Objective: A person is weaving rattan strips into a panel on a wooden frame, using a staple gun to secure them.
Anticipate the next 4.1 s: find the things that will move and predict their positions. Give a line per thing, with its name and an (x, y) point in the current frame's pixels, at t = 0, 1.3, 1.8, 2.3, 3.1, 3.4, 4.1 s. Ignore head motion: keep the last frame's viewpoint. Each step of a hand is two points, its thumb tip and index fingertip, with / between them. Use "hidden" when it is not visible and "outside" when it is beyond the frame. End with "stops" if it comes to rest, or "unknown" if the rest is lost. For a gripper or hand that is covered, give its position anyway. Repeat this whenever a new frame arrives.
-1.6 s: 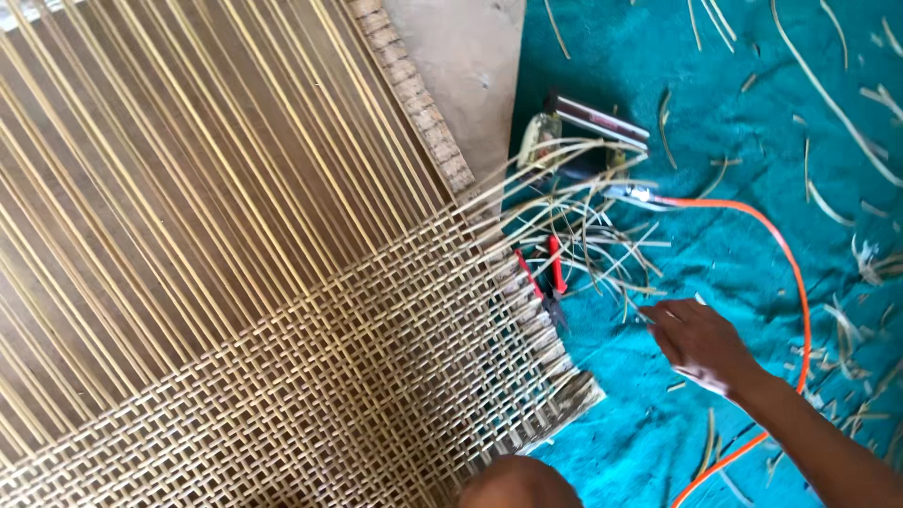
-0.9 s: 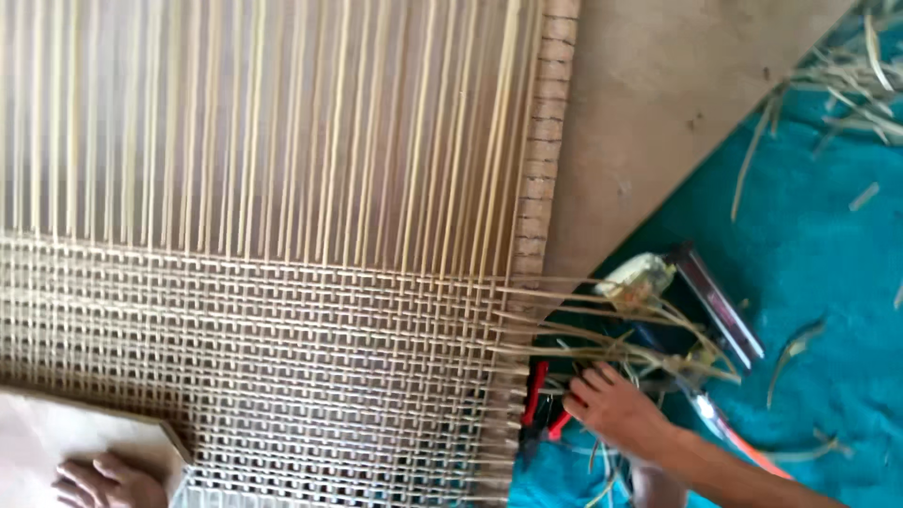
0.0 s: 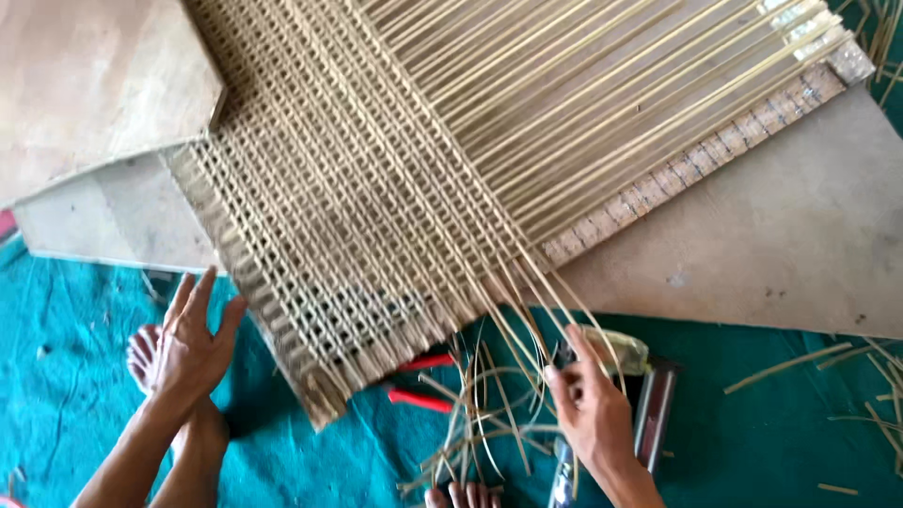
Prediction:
pneumatic staple gun: (621, 388) (809, 417) (725, 284) (706, 290) stops
left hand: (243, 302)/(215, 267) (441, 352)/(454, 351) (445, 287)/(447, 282) (466, 250)/(459, 229) (464, 243)/(452, 219) (394, 274)/(353, 252) (380, 277)/(335, 265)
right hand: (549, 376)/(570, 329) (755, 466)/(805, 414) (687, 327)/(717, 285) (546, 116)/(517, 151) (454, 141)/(453, 180) (436, 112)/(437, 151) (405, 79)/(405, 113)

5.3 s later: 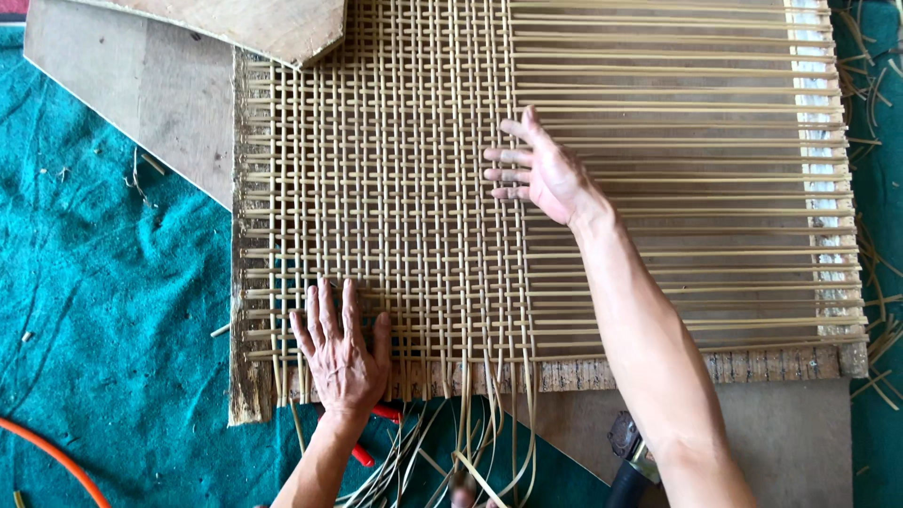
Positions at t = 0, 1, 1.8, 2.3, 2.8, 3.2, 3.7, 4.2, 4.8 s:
pneumatic staple gun: (635, 459) (635, 459) (635, 459) (635, 459) (635, 459) (635, 459) (635, 459) (635, 459) (668, 479)
bunch of loose-ended rattan strips: (497, 381) (497, 381) (497, 381) (497, 381) (497, 381) (497, 381) (476, 393) stops
left hand: (382, 316)/(349, 281) (384, 311)/(349, 278) (378, 315)/(345, 281) (378, 315)/(345, 282) (379, 314)/(346, 283) (441, 382)/(440, 374) (470, 393)/(483, 407) (467, 396)/(481, 413) (467, 396)/(483, 420)
right hand: (530, 115)/(501, 125) (509, 176)/(482, 196) (502, 102)/(480, 120) (488, 69)/(472, 91) (509, 166)/(483, 175) (505, 300)/(486, 291) (507, 312)/(485, 297) (670, 446)/(676, 414) (642, 506)/(698, 475)

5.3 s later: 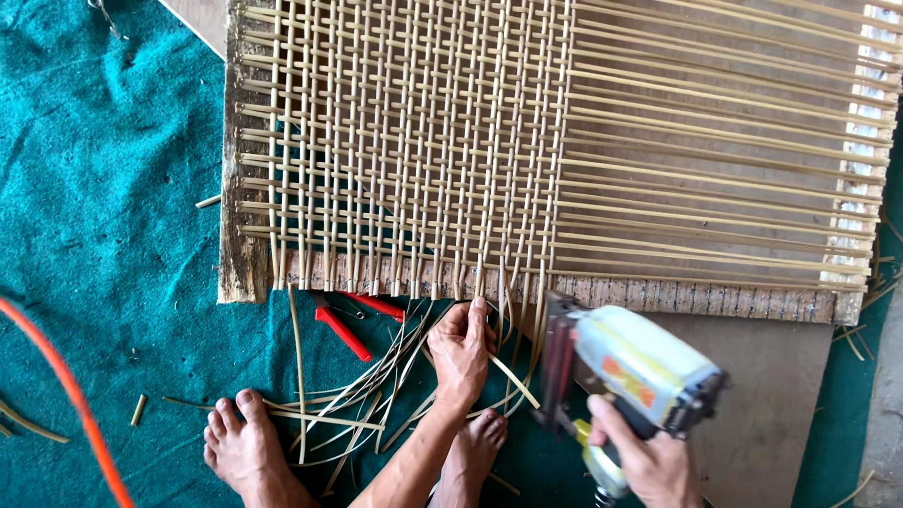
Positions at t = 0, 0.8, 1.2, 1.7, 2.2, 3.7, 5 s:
pneumatic staple gun: (628, 384) (534, 351) (524, 353) (538, 354) (542, 348) (631, 405) (631, 405)
bunch of loose-ended rattan strips: (487, 299) (467, 286) (464, 286) (467, 284) (479, 288) (599, 287) (599, 287)
left hand: (478, 299)/(490, 325) (473, 302)/(483, 326) (474, 305)/(485, 320) (473, 300)/(476, 333) (477, 301)/(482, 333) (400, 260)/(429, 257) (474, 230)/(487, 227)
right hand: (598, 407)/(597, 428) (513, 383)/(531, 341) (521, 394)/(535, 398) (515, 379)/(527, 373) (519, 375)/(529, 385) (567, 287)/(532, 270) (520, 243)/(518, 228)

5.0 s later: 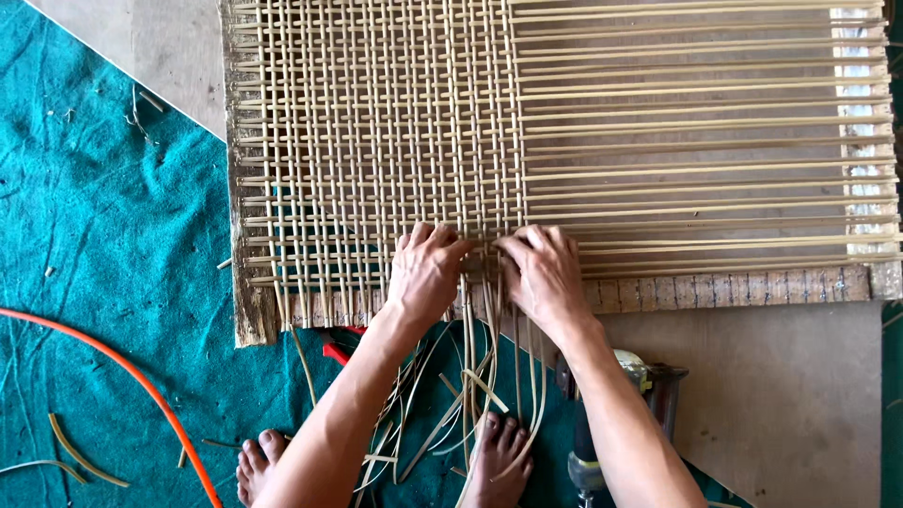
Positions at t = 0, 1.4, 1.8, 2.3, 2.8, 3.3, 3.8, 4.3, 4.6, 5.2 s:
bunch of loose-ended rattan strips: (491, 303) (491, 303) (491, 303) (491, 303) (491, 303) (491, 303) (491, 303) (491, 303) (491, 303) (491, 338)
left hand: (456, 258)/(468, 253) (404, 294)/(417, 289) (395, 296)/(411, 288) (405, 297)/(415, 282) (400, 300)/(415, 285) (397, 301)/(415, 285) (398, 302)/(416, 287) (398, 302)/(417, 287) (396, 304)/(414, 288) (491, 327)/(483, 366)
right hand: (505, 264)/(501, 250) (545, 304)/(523, 281) (553, 304)/(523, 284) (510, 252)/(501, 238) (502, 244)/(499, 235) (474, 246)/(464, 233) (502, 229)/(496, 218) (527, 208)/(518, 196) (562, 245)/(556, 242) (496, 358)/(490, 354)

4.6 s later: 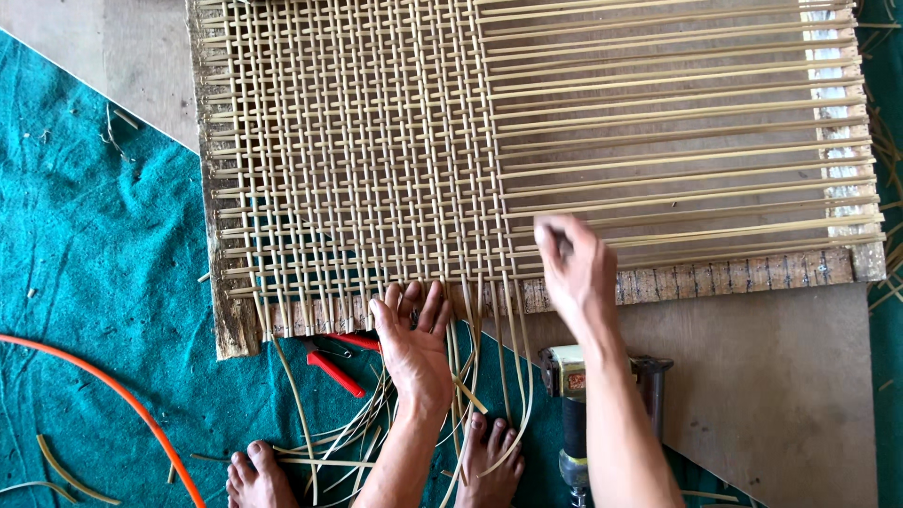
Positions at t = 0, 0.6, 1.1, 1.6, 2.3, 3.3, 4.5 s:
pneumatic staple gun: (593, 401) (593, 401) (593, 401) (593, 401) (593, 401) (593, 401) (526, 355)
bunch of loose-ended rattan strips: (483, 308) (472, 322) (468, 316) (468, 313) (474, 311) (467, 313) (458, 311)
left hand: (369, 304)/(392, 288) (470, 323)/(463, 362) (467, 317)/(481, 326) (468, 318)/(485, 324) (473, 316)/(487, 325) (471, 317)/(486, 329) (463, 322)/(479, 339)
right hand: (534, 237)/(529, 235) (477, 354)/(472, 350) (496, 313)/(487, 299) (481, 235)/(473, 227) (485, 193)/(472, 186) (597, 361)/(579, 349) (511, 394)/(526, 355)

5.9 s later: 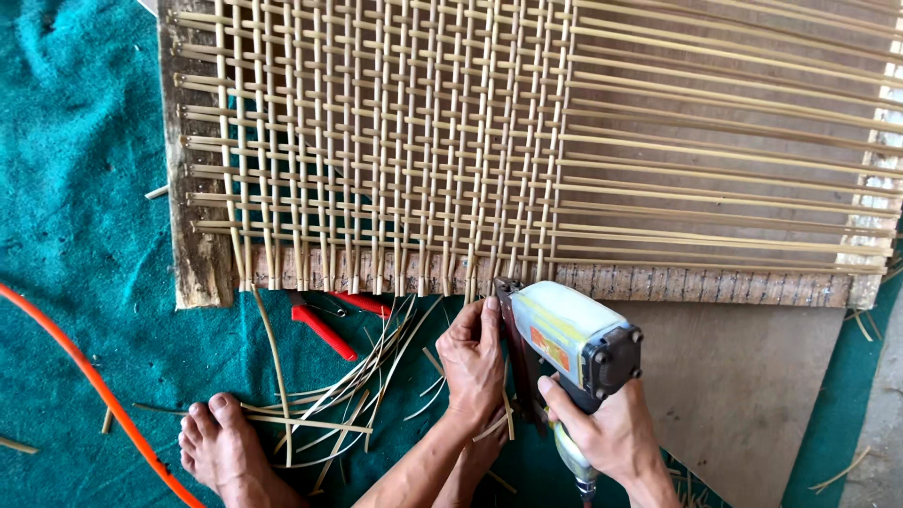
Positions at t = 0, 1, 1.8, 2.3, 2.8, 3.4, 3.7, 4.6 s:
pneumatic staple gun: (567, 350) (690, 408) (673, 405) stops
bunch of loose-ended rattan strips: (492, 294) (553, 299) (553, 299) (553, 299) (542, 315) (538, 300) (543, 304) (534, 298)
left hand: (490, 299)/(499, 329) (478, 280)/(476, 265) (422, 265)/(446, 253) (426, 272)/(447, 249) (441, 280)/(446, 248) (521, 294)/(532, 304) (533, 296)/(547, 307) (523, 292)/(538, 316)
right hand: (546, 384)/(550, 391) (658, 412)/(677, 419) (596, 292)/(563, 266) (568, 324)/(556, 299) (514, 325)/(508, 319) (593, 330)/(579, 298) (593, 287)/(553, 263) (612, 262)/(552, 251)

